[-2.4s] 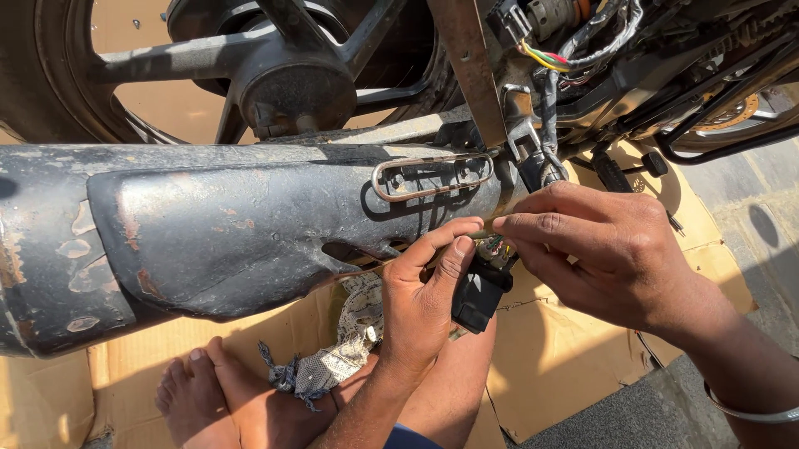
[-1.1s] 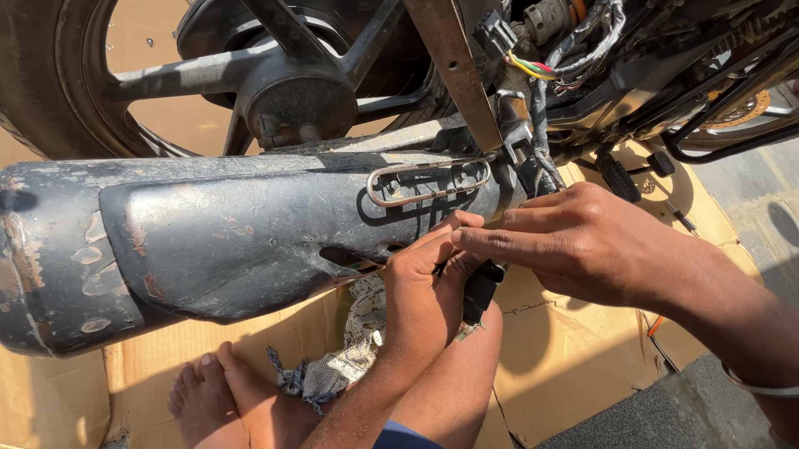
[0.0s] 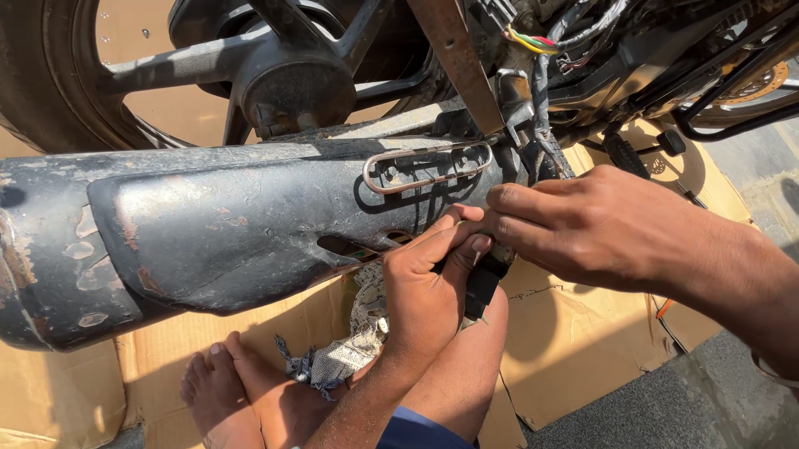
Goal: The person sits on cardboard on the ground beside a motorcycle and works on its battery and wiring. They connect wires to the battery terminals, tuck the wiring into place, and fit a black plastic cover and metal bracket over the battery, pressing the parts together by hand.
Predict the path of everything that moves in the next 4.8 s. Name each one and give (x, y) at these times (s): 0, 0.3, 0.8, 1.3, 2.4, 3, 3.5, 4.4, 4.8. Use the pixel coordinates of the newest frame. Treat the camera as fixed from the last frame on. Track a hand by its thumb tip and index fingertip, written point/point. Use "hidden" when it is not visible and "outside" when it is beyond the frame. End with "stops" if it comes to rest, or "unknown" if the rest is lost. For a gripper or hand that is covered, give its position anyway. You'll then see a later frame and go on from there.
black plastic electrical box: (482, 287) (485, 291) (499, 300) (538, 297) (499, 303) (473, 321) (461, 317) (497, 307) (491, 318)
taped wiring harness with colored wires: (549, 156) (513, 223) (530, 230) (596, 250) (551, 247) (515, 252) (497, 249) (506, 251) (526, 255)
left hand: (487, 238)/(484, 219) (481, 241)/(482, 224) (502, 254)/(504, 232) (559, 289)/(561, 255) (519, 284)/(519, 242) (448, 258)/(489, 241) (398, 218)/(469, 247) (469, 245)/(511, 251) (495, 263)/(523, 266)
right hand: (533, 251)/(483, 216) (587, 244)/(592, 229) (558, 274)/(570, 249) (593, 278)/(610, 264) (561, 294)/(562, 266) (499, 354)/(529, 289) (477, 363)/(535, 286) (507, 340)/(549, 288) (537, 308)/(543, 271)

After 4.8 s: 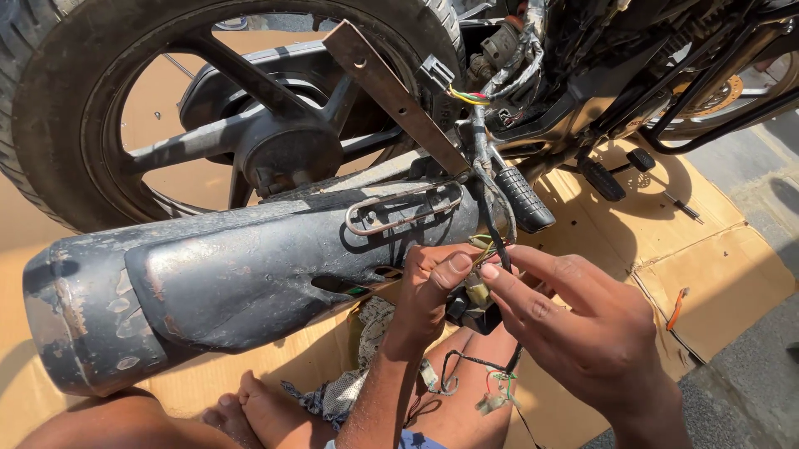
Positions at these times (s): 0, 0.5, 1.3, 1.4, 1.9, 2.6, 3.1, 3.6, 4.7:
black plastic electrical box: (473, 309) (472, 308) (475, 318) (480, 316) (475, 320) (475, 314) (470, 315) (465, 308) (454, 322)
taped wiring harness with colored wires: (491, 248) (490, 243) (495, 244) (498, 244) (498, 246) (498, 248) (494, 250) (495, 252) (482, 263)
left hand: (468, 259)/(497, 261) (456, 239)/(492, 265) (477, 257)/(492, 273) (480, 256)/(484, 288) (496, 283)/(488, 283) (446, 265)/(477, 266) (418, 261)/(472, 267) (407, 246)/(487, 267) (385, 268)/(496, 291)
right hand: (503, 290)/(497, 256) (503, 307)/(480, 272) (504, 299)/(484, 271) (502, 297)/(483, 271) (503, 287)/(497, 270) (509, 297)/(498, 270) (501, 297)/(495, 269) (496, 292)/(486, 269) (480, 307)/(476, 282)

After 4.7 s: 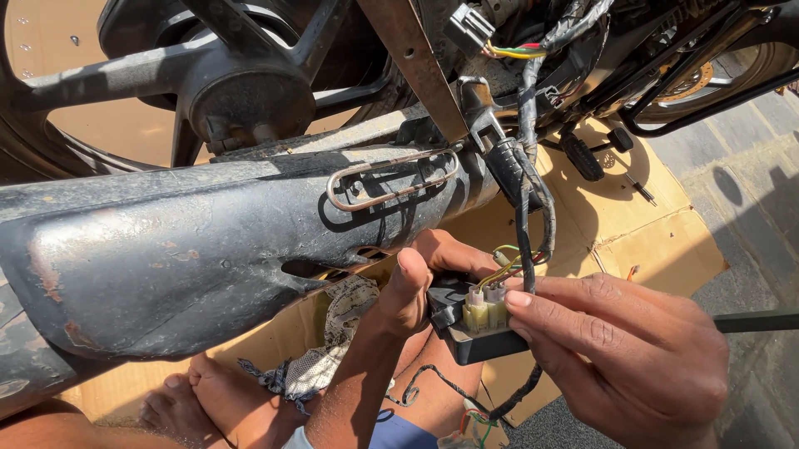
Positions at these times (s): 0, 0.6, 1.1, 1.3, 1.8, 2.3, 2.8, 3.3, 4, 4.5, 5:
black plastic electrical box: (474, 327) (472, 319) (492, 309) (491, 304) (478, 292) (497, 288) (501, 273) (503, 267) (512, 271) (511, 273) (505, 285)
taped wiring harness with colored wires: (512, 262) (507, 258) (524, 246) (525, 239) (502, 228) (521, 230) (534, 221) (537, 216) (549, 214) (543, 218) (530, 221)
left hand: (398, 259)/(507, 288) (405, 247)/(505, 275) (480, 263)/(502, 257) (474, 265)/(496, 248) (459, 258)/(484, 247) (482, 285)/(497, 241) (516, 327)/(498, 228) (523, 320)/(495, 220) (503, 282)/(494, 228) (493, 262)/(491, 225) (499, 263)/(492, 229)
right hand: (513, 315)/(517, 288) (520, 320)/(521, 295) (526, 299)/(547, 275) (537, 282)/(564, 264) (518, 293)/(521, 275) (493, 319)/(532, 276) (533, 300)/(548, 259) (538, 290)/(549, 250) (552, 287)/(555, 254) (551, 287)/(551, 249) (547, 291)/(553, 253)

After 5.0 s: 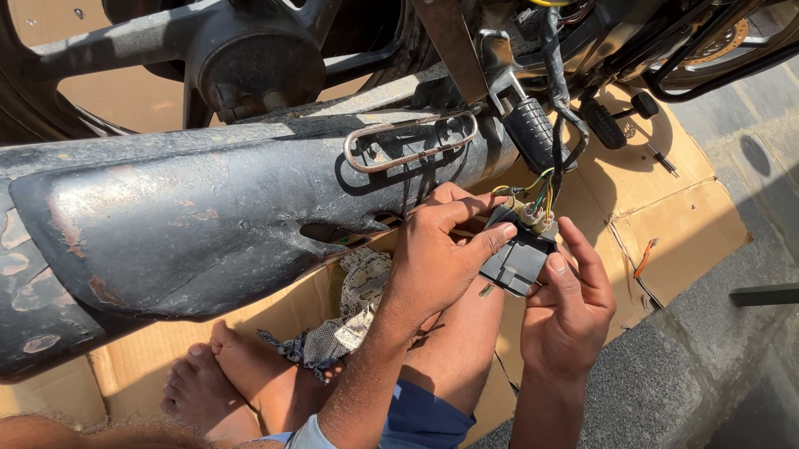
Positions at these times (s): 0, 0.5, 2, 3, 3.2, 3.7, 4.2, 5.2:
black plastic electrical box: (517, 256) (517, 257) (536, 264) (538, 271) (536, 269) (518, 255) (508, 261) (513, 252)
taped wiring harness with colored wires: (542, 190) (545, 189) (555, 194) (532, 192) (535, 190) (533, 196) (524, 200) (521, 190)
left hand: (511, 232)/(502, 199) (510, 231)/(501, 208) (523, 238)/(525, 212) (519, 240)/(521, 220) (519, 241)/(529, 215) (533, 272)/(535, 214) (504, 292)/(525, 218) (548, 288)/(514, 239)
right hand: (559, 261)/(565, 222) (552, 237)/(563, 219) (572, 258)/(607, 255) (609, 268)/(633, 262) (501, 320)/(591, 236) (493, 273)/(569, 265) (522, 302)/(559, 257) (558, 259)/(554, 236)

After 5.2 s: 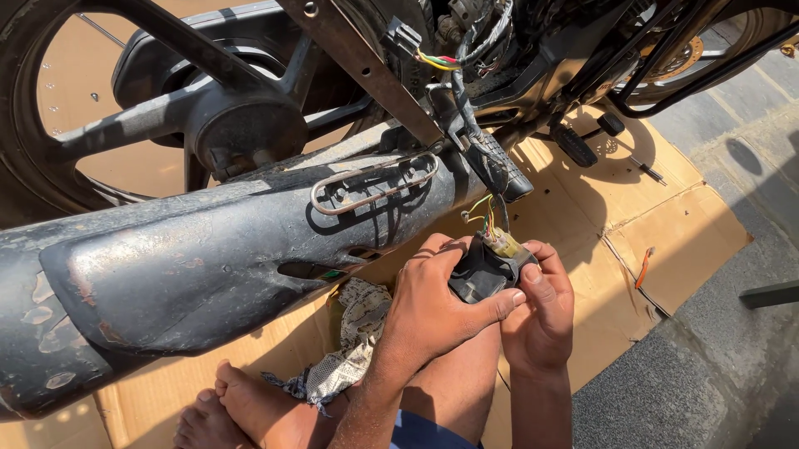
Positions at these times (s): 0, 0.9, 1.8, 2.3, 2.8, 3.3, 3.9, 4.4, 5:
black plastic electrical box: (489, 268) (488, 265) (481, 255) (484, 252) (486, 259) (475, 248) (468, 249) (483, 246) (483, 248)
taped wiring harness with colored wires: (489, 210) (486, 206) (492, 197) (499, 194) (499, 196) (466, 183) (481, 191) (499, 191) (506, 194)
left hand: (520, 300)/(488, 256) (518, 295)/(482, 258) (507, 278)/(461, 236) (506, 280)/(457, 230) (495, 310)/(471, 213) (468, 262)/(481, 245) (412, 212)/(461, 242) (524, 280)/(478, 197) (491, 266)/(475, 220)
right hand: (533, 270)/(528, 249) (545, 258)/(518, 237) (548, 267)/(547, 275) (543, 262)/(533, 251) (524, 264)/(519, 218) (529, 257)/(515, 227) (476, 273)/(500, 233) (489, 267)/(519, 204) (481, 259)/(519, 214)

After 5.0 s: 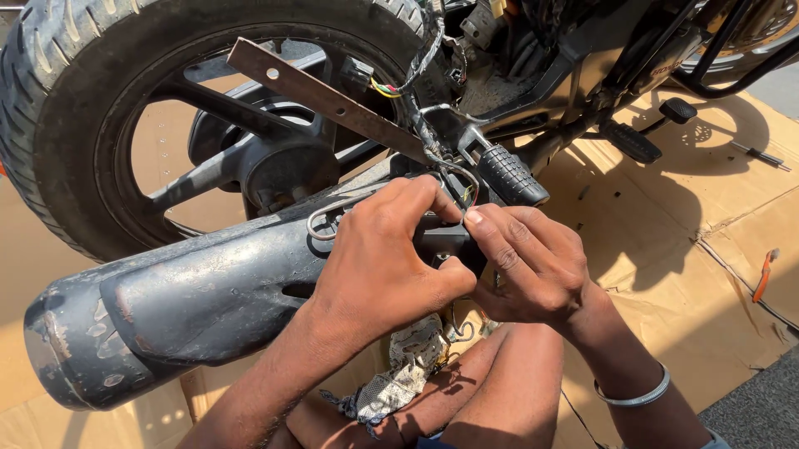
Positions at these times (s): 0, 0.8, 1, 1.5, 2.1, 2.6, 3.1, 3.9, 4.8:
black plastic electrical box: (449, 244) (458, 253) (456, 259) (435, 254) (469, 239) (448, 249) (443, 249) (461, 217) (501, 203)
taped wiring harness with colored wires: (466, 192) (477, 186) (464, 192) (454, 196) (468, 181) (433, 170) (438, 174) (430, 270) (456, 268)
left hand: (456, 261)/(438, 219) (474, 239)/(436, 177) (483, 248)/(449, 220) (455, 237)/(421, 200) (474, 295)/(411, 191) (453, 293)/(456, 189) (440, 295)/(441, 210) (417, 256)/(390, 198) (468, 174)/(449, 147)
right hand: (459, 256)/(473, 210) (482, 254)/(501, 205) (472, 268)/(469, 216) (448, 267)/(463, 222) (490, 250)/(513, 187) (460, 289)/(476, 196) (456, 277)/(467, 199) (472, 266)/(465, 179) (519, 216)/(504, 201)

